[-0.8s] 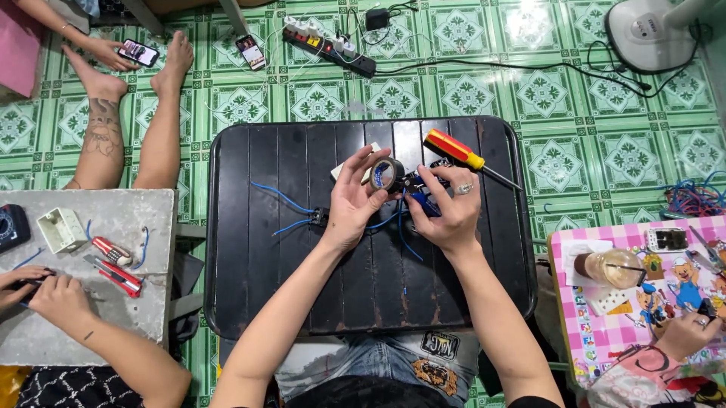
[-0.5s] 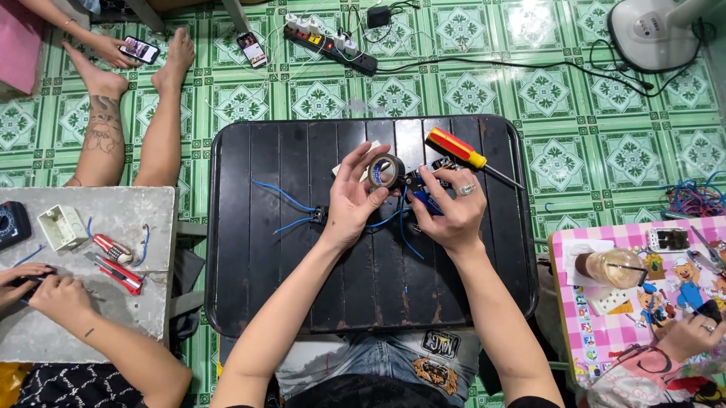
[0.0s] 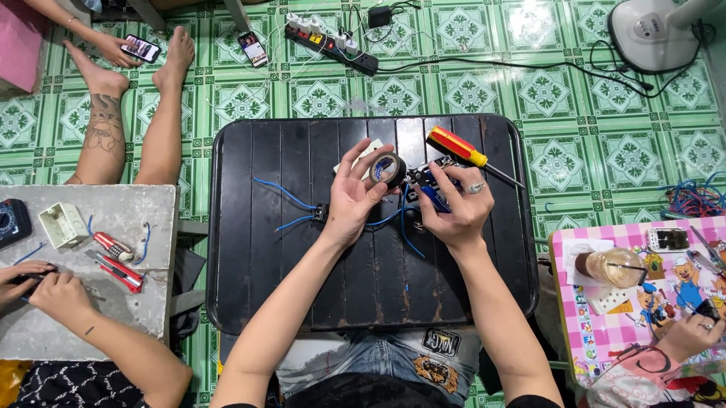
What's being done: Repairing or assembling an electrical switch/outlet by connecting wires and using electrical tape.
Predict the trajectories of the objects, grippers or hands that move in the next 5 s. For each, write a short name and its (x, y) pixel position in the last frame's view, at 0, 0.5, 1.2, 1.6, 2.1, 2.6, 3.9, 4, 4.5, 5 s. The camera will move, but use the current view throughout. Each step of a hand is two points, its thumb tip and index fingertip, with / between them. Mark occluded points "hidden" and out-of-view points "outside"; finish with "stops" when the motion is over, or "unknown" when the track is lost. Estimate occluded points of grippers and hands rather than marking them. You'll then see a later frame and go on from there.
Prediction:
left hand: (387, 183)/(369, 139) (385, 182)/(372, 138) (363, 170)/(382, 145) (363, 171)/(385, 156) (376, 176)/(389, 158) (387, 184)/(378, 149) (392, 192)/(372, 143) (392, 192)/(372, 144) (391, 189)/(367, 139) (389, 189)/(365, 138)
right hand: (416, 184)/(428, 162) (410, 187)/(422, 162) (419, 180)/(436, 156) (415, 182)/(429, 159) (409, 188)/(425, 163) (406, 191)/(422, 165) (415, 185)/(428, 160) (418, 184)/(433, 159) (405, 194)/(417, 166) (409, 191)/(419, 171)

